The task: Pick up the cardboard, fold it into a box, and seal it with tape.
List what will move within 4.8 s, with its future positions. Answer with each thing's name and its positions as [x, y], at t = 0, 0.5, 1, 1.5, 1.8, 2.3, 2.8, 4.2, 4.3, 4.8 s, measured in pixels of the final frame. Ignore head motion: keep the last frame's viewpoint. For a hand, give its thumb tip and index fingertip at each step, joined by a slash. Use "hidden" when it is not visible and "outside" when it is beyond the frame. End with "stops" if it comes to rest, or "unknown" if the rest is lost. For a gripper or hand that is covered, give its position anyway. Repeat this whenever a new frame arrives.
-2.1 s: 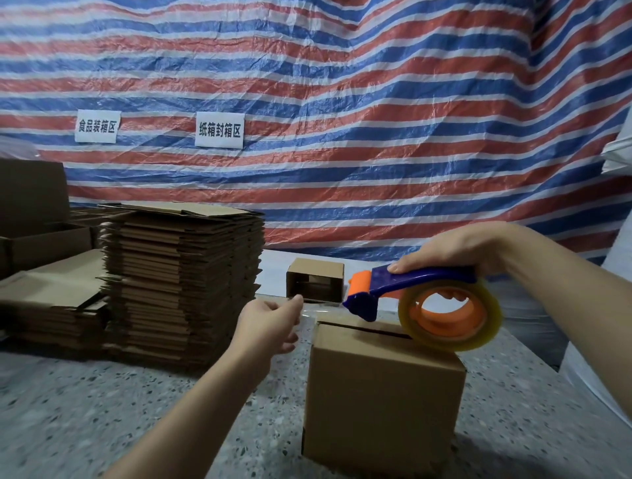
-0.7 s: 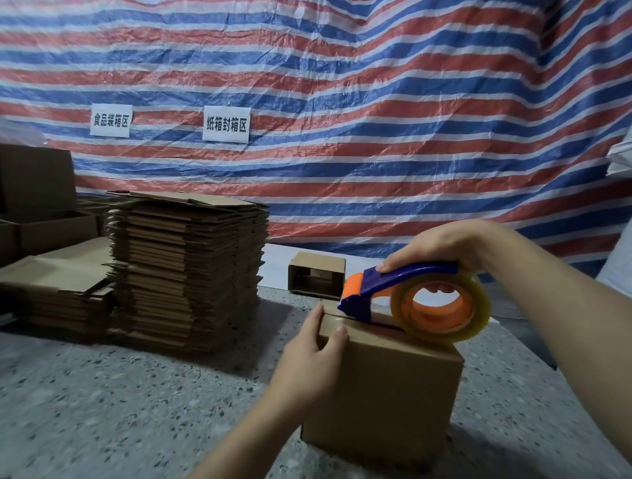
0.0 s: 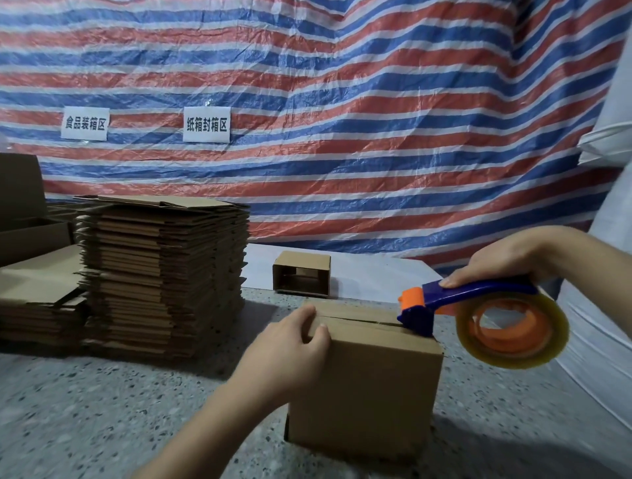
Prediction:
blue and orange tape dispenser: [486, 316] [489, 314] [524, 334] [543, 346] [492, 374] [525, 413] stops
small brown cardboard box: [363, 383] [368, 386] [366, 381] [358, 379] [359, 382] [359, 381] [359, 382] [363, 356] [360, 363] [357, 368]
left hand: [327, 320]/[321, 306] [402, 349]/[372, 314] [448, 363]/[408, 310] [445, 367]/[429, 316] [448, 365]/[433, 319] [447, 365]/[435, 319] [445, 361]/[434, 317] [307, 298]/[321, 304] [312, 303]/[320, 325] [309, 328]/[308, 350]
right hand: [439, 289]/[465, 308] [445, 286]/[470, 305] [476, 303]/[503, 325] [486, 329]/[529, 335] [465, 371]/[498, 367] [473, 300]/[463, 354] [426, 334]/[410, 346] [423, 303]/[414, 356] [412, 305]/[411, 343] [402, 350]/[400, 381]

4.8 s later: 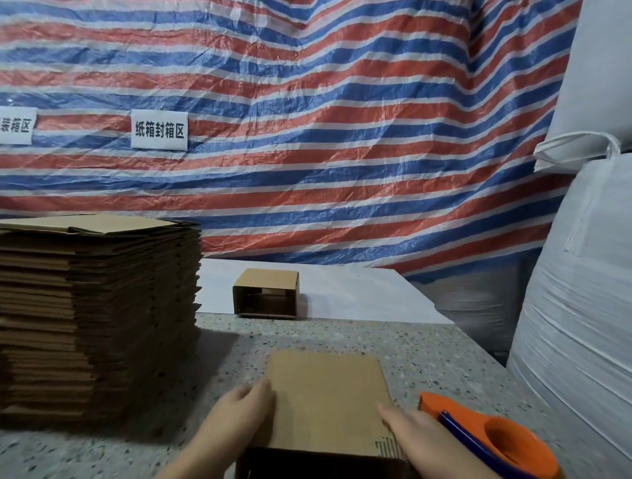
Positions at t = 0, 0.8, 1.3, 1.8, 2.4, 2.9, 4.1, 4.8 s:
small brown cardboard box: [324, 415] [335, 287] [323, 296] stops
small brown cardboard box: [89, 223] [89, 223] [89, 223] [89, 223] [108, 233] [201, 191] [319, 386] [321, 389]
left hand: [266, 371]/[266, 397] [305, 267]/[301, 277] [301, 275]/[295, 274] [302, 226]/[294, 240] [130, 248]/[112, 244] [116, 110]/[137, 114] [246, 312]/[251, 328] [259, 315]/[230, 323]
right hand: [373, 392]/[372, 427] [361, 277]/[355, 283] [352, 277]/[360, 289] [349, 246]/[358, 259] [338, 271]/[347, 296] [340, 206]/[342, 235] [400, 314]/[379, 343] [401, 321]/[377, 348]

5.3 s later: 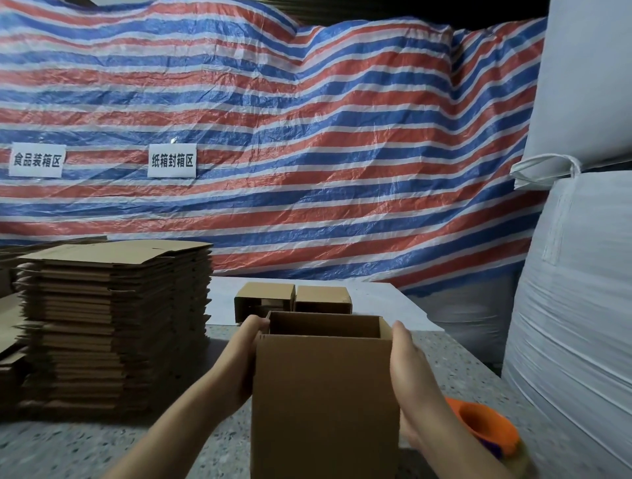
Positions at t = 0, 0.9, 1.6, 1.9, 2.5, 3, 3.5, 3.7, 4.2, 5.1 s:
small brown cardboard box: [325, 397] [330, 409] [331, 407] [330, 408] [330, 410] [326, 409] [329, 417] [329, 415] [328, 424] [330, 432]
left hand: [273, 322]/[294, 346] [276, 341]/[295, 356] [287, 349]/[278, 324] [284, 354]/[292, 347] [286, 356]/[292, 352] [252, 333]/[292, 347] [275, 352]/[288, 352] [273, 355]/[283, 350] [275, 351]/[288, 341] [370, 395]/[371, 345]
right hand: [398, 315]/[374, 326] [405, 339]/[363, 357] [391, 353]/[366, 367] [396, 341]/[360, 367] [381, 361]/[378, 387] [377, 358]/[367, 369] [390, 335]/[352, 354] [374, 354]/[359, 350] [375, 357]/[361, 360] [420, 378]/[445, 390]

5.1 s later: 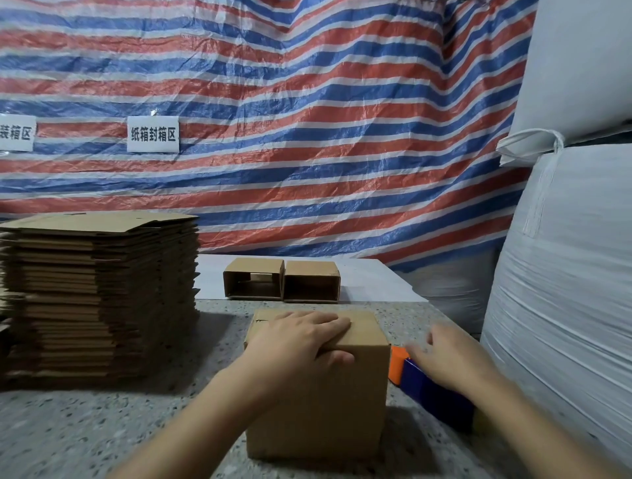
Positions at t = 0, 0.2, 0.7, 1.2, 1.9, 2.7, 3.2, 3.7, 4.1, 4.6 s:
blue and orange tape dispenser: [436, 391] [426, 384] [409, 312] [286, 269] [278, 272] [296, 272] [313, 279] [312, 289] [314, 294] [318, 295]
left hand: [355, 350]/[356, 307] [355, 348]/[355, 308] [354, 350]/[351, 311] [318, 298]/[332, 307] [287, 265]/[300, 282] [275, 291]/[281, 287] [239, 296]/[243, 305] [243, 323]/[240, 335] [251, 325]/[259, 344] [285, 314]/[269, 291]
right hand: [402, 339]/[425, 349] [408, 379]/[439, 386] [417, 294]/[432, 321] [345, 242]/[353, 266] [336, 248]/[342, 265] [330, 247]/[342, 270] [319, 257]/[340, 277] [305, 266]/[327, 277] [302, 269]/[326, 279] [301, 269]/[325, 282]

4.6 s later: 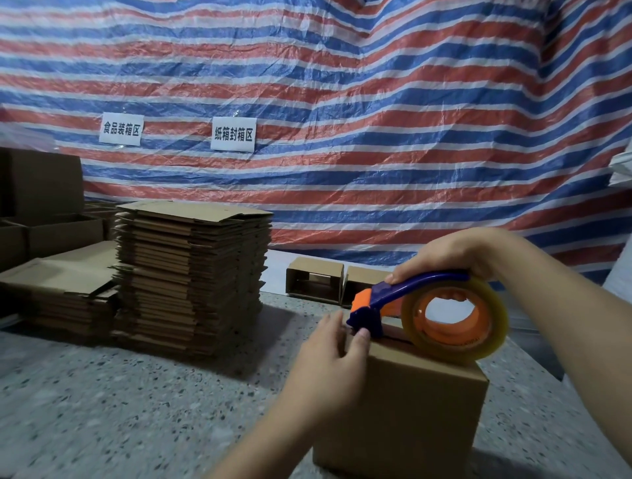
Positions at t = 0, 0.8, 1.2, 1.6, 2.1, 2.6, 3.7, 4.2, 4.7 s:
blue and orange tape dispenser: [433, 311] [526, 321] [543, 345] [542, 348] [574, 370] [606, 385] [505, 409] stops
small brown cardboard box: [402, 407] [402, 406] [401, 407] [399, 407] [401, 406] [406, 409] [398, 403] [415, 403] [398, 365]
left hand: [367, 323]/[348, 295] [362, 337]/[356, 320] [363, 332]/[353, 329] [465, 380]/[431, 331] [502, 399]/[459, 324] [509, 395]/[472, 340] [505, 375]/[464, 332] [471, 346]/[445, 297] [342, 309]/[345, 325]
right hand: [384, 277]/[407, 294] [468, 290]/[498, 310] [496, 310]/[527, 334] [502, 312]/[521, 335] [533, 331]/[556, 357] [546, 353]/[593, 372] [464, 309]/[428, 328] [524, 334]/[477, 337] [443, 314]/[447, 351]

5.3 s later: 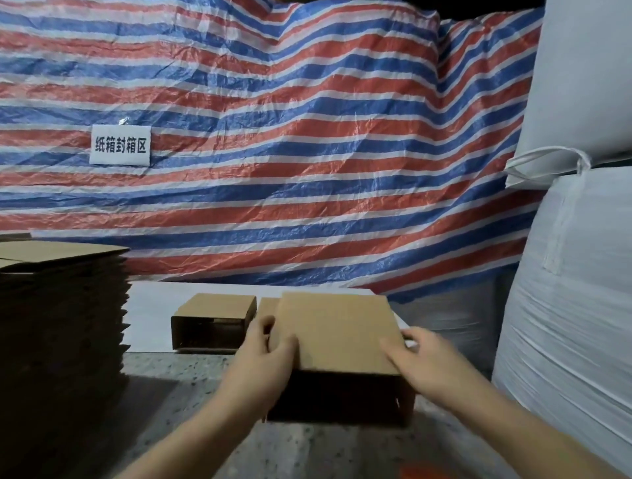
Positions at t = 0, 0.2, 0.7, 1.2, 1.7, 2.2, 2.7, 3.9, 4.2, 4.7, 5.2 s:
small brown cardboard box: [338, 356] [373, 309] [354, 327] [349, 329] stops
small brown cardboard box: [54, 253] [54, 253] [54, 253] [54, 253] [54, 253] [54, 253] [35, 261] [279, 362] [277, 431] [279, 431] [299, 446]
left hand: [289, 330]/[276, 314] [342, 279]/[331, 276] [346, 310]/[327, 313] [342, 294]/[328, 296] [292, 261]/[264, 339] [43, 397]/[36, 424] [16, 288]/[10, 259] [118, 288]/[109, 307] [116, 430]/[98, 447] [131, 413]/[181, 376] [135, 413]/[191, 421]
right hand: [377, 338]/[385, 344] [405, 287]/[410, 293] [380, 309]/[381, 324] [387, 288]/[388, 305] [342, 324]/[356, 383] [202, 473]/outside [94, 237]/[142, 211] [385, 283]/[379, 311] [371, 385]/[370, 406] [369, 378]/[347, 390] [378, 398]/[308, 446]

